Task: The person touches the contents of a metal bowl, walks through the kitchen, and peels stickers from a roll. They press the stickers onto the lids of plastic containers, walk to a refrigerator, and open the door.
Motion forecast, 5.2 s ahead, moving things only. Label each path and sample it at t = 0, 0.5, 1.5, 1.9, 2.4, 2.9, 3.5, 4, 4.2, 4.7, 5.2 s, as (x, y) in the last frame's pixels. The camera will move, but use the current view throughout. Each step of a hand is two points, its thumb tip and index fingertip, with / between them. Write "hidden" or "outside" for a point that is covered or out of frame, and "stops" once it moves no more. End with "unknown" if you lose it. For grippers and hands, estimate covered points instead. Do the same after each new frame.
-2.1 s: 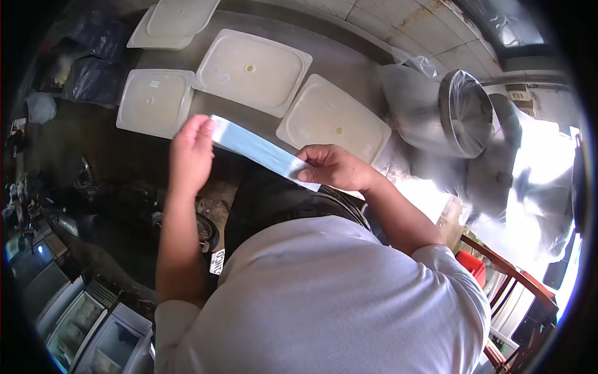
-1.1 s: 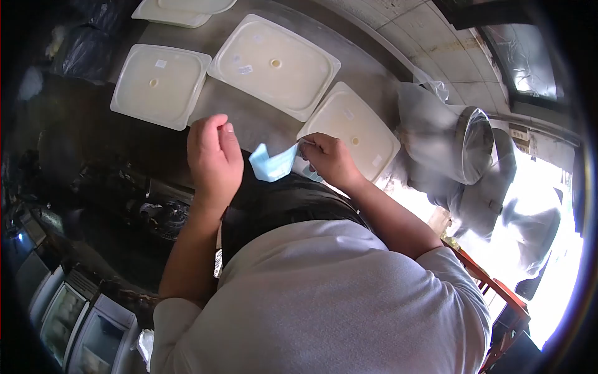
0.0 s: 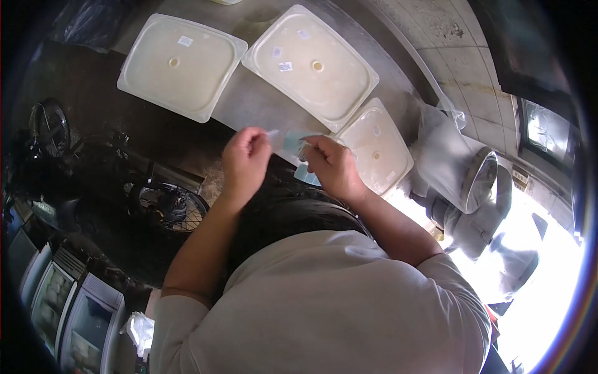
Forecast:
light blue sticker backing strip: (293, 146) (263, 124) (268, 126) (276, 132) (299, 158) (318, 167) (306, 158) (296, 152) stops
small white printed sticker: (272, 135) (221, 105) (172, 79) stops
left hand: (264, 135)/(263, 133) (255, 124)/(253, 112) (172, 76)/(167, 75) (193, 89)/(178, 73) (223, 80)/(210, 64) (233, 94)/(223, 89) (189, 81)/(168, 72) (186, 85)/(166, 74) (194, 87)/(175, 75) (196, 83)/(177, 75) (254, 89)/(246, 89)
right hand: (310, 150)/(304, 141) (278, 127)/(267, 112) (283, 128)/(276, 123) (288, 135)/(282, 128) (313, 168)/(307, 159) (329, 172)/(324, 165) (319, 163)/(313, 157) (311, 156)/(306, 150) (308, 155)/(303, 149) (312, 159)/(308, 152) (308, 157)/(302, 150)

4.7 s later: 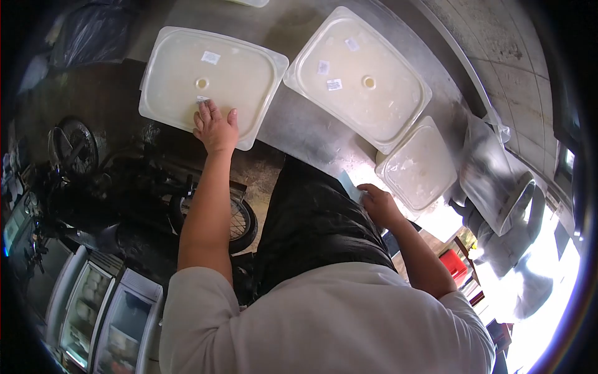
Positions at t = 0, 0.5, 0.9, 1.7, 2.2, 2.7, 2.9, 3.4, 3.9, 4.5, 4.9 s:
light blue sticker backing strip: (351, 188) (347, 186) (354, 199) (335, 163) (354, 178) (350, 179) (367, 186) (430, 178) (414, 212) (357, 194) (340, 170)
white lidded plastic container: (208, 85) (208, 85) (208, 85) (208, 85) (208, 85) (208, 85) (207, 87) (261, 104) (339, 125) (343, 122) (343, 122)
white lidded plastic container: (363, 80) (363, 80) (377, 72) (370, 29) stops
white lidded plastic container: (248, 3) (248, 3) (248, 3) (248, 3) (248, 3) (248, 3) (248, 3) (248, 3) (248, 3) outside outside
loose white plastic lid: outside outside outside outside (380, 31) (411, 79) stops
left hand: (232, 108)/(208, 99) (301, 116)/(290, 111) (342, 83)/(346, 90) outside/(284, 7) (355, 67)/(351, 60) (225, 82)/(198, 81) (178, 104)/(171, 106) (230, 129)/(211, 125) (305, 142)/(292, 138) outside/(237, 2) (215, 17)/(217, 21)
right hand: (365, 196)/(361, 185) (361, 193)/(355, 183) (365, 206)/(359, 197) (351, 173)/(344, 162) (363, 186)/(356, 175) (363, 189)/(360, 177) (380, 189)/(376, 178) (439, 187)/(438, 175) (421, 222)/(420, 210) (369, 208)/(368, 196) (358, 190)/(356, 178)

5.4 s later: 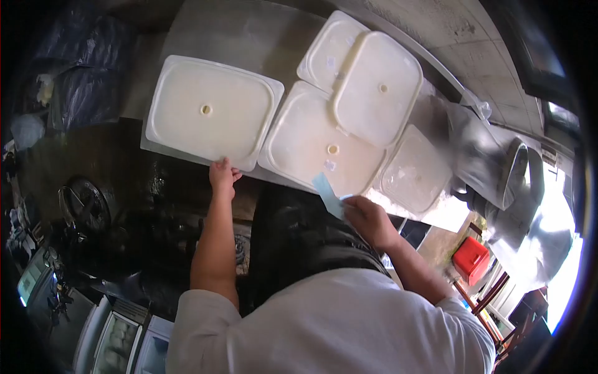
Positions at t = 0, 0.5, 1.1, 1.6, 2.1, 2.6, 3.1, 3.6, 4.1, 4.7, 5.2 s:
light blue sticker backing strip: (330, 197) (328, 213) (350, 221) (347, 223) (335, 219) (332, 209) (321, 208) (319, 218) (320, 208) (295, 193) (317, 196)
small white printed sticker: hidden hidden hidden hidden hidden hidden (321, 213) (312, 210) (267, 180) (225, 151) (187, 111)
left hand: (226, 156)/(229, 160) (315, 205)/(320, 208) (339, 236)/(339, 229) (335, 242)/(336, 237) (322, 235)/(325, 229) (314, 226)/(316, 220) (310, 213)/(311, 208) (302, 206)/(305, 203) (310, 203)/(312, 194) (216, 145)/(217, 144) (183, 106)/(184, 100)
right hand: (349, 210)/(345, 202) (345, 227)/(336, 218) (349, 240)/(345, 231) (344, 247)/(341, 242) (336, 243)/(332, 237) (326, 232)/(324, 228) (328, 216)/(327, 212) (327, 214)/(323, 211) (324, 200)/(316, 185) (308, 194)/(302, 182) (336, 202)/(332, 192)

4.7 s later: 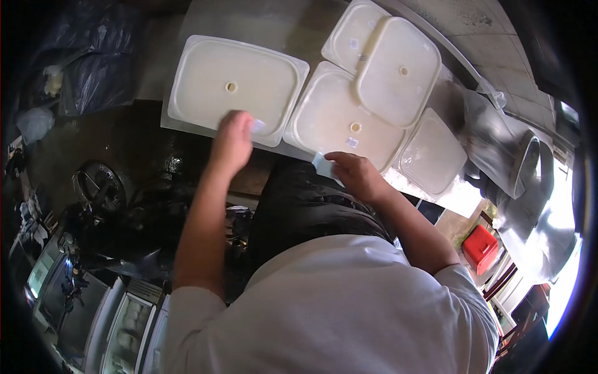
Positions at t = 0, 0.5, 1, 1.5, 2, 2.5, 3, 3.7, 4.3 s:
light blue sticker backing strip: (324, 166) (342, 171) (338, 171) (383, 190) (419, 229) (408, 264) (394, 282) (439, 284) (422, 318)
small white printed sticker: (256, 125) (211, 88) (208, 86) (209, 90) hidden hidden hidden hidden hidden
left hand: (248, 120)/(248, 118) (207, 83)/(208, 78) (226, 101)/(208, 86) (229, 105)/(209, 91) (341, 178)/(329, 177) (375, 103)/(364, 105) (347, 85)/(348, 81) (464, 239)/(465, 231) (429, 313)/(431, 310)
right hand: (337, 167)/(331, 156) (360, 176)/(357, 167) (360, 180)/(356, 171) (397, 207)/(392, 194) (432, 243)/(429, 234) (411, 281)/(411, 276) (397, 285)/(398, 281) (439, 287)/(441, 283) (414, 326)/(413, 326)

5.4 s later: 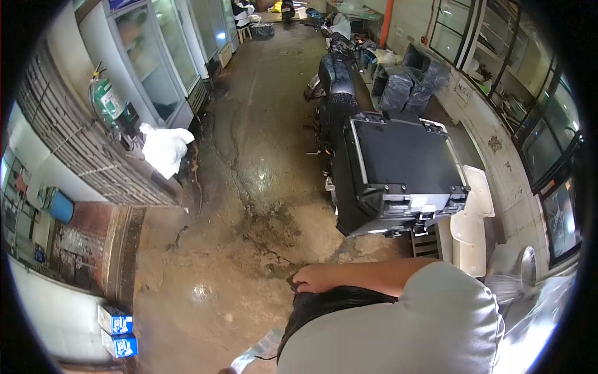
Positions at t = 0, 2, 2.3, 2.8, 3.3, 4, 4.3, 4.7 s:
light blue sticker backing strip: (256, 352) (239, 57) (233, 59) (222, 37) (247, 34) (238, 45) (248, 21) (252, 13)
left hand: (237, 371)/(235, 368) (234, 54)/(234, 55) (225, 55)/(225, 57) (232, 38)/(232, 39) (243, 32)/(242, 34) (240, 44)/(239, 46) (251, 20)/(250, 21) (252, 12)/(251, 13)
right hand: (299, 289)/(301, 283) (270, 90)/(273, 93) (265, 56)/(267, 60) (271, 68)/(272, 70) (284, 48)/(287, 49) (268, 25)/(269, 26) (262, 19)/(262, 20) (253, 14)/(253, 15)

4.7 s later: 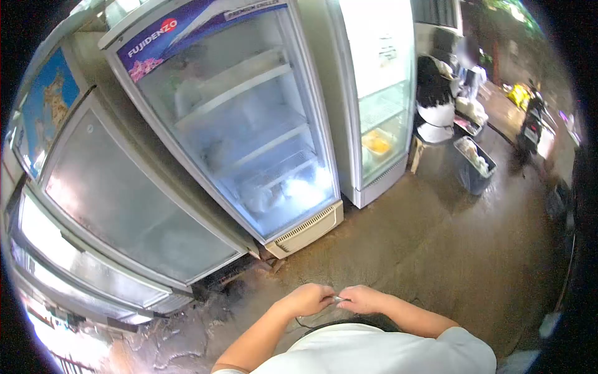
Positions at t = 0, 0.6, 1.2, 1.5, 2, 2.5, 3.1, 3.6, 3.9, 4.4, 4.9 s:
light blue sticker backing strip: (336, 299) (301, 271) (282, 212) (282, 223) (350, 273) (400, 250) (401, 247) (402, 244) (402, 243) (336, 278) (264, 276)
glass refrigerator door: (245, 126) (245, 126) (235, 126) (231, 133) (416, 109) (416, 109) (416, 109) (416, 109) (416, 109) (374, 132) (297, 160)
left hand: (332, 298)/(331, 294) (249, 262)/(242, 258) (176, 142)/(169, 148) (182, 166)/(174, 175) (253, 225)/(244, 225) (269, 198)/(264, 201) (251, 172)/(253, 175) (261, 183)/(262, 185) (266, 214)/(263, 214) (217, 282)/(215, 278) (165, 370)/(165, 370)
right hand: (339, 304)/(345, 299) (293, 261)/(291, 262) (281, 210)/(280, 199) (282, 213)/(278, 210) (348, 247)/(347, 244) (415, 239)/(415, 240) (397, 228)/(398, 232) (412, 236)/(413, 240) (410, 231)/(412, 236) (334, 265)/(336, 267) (249, 259)/(252, 261)

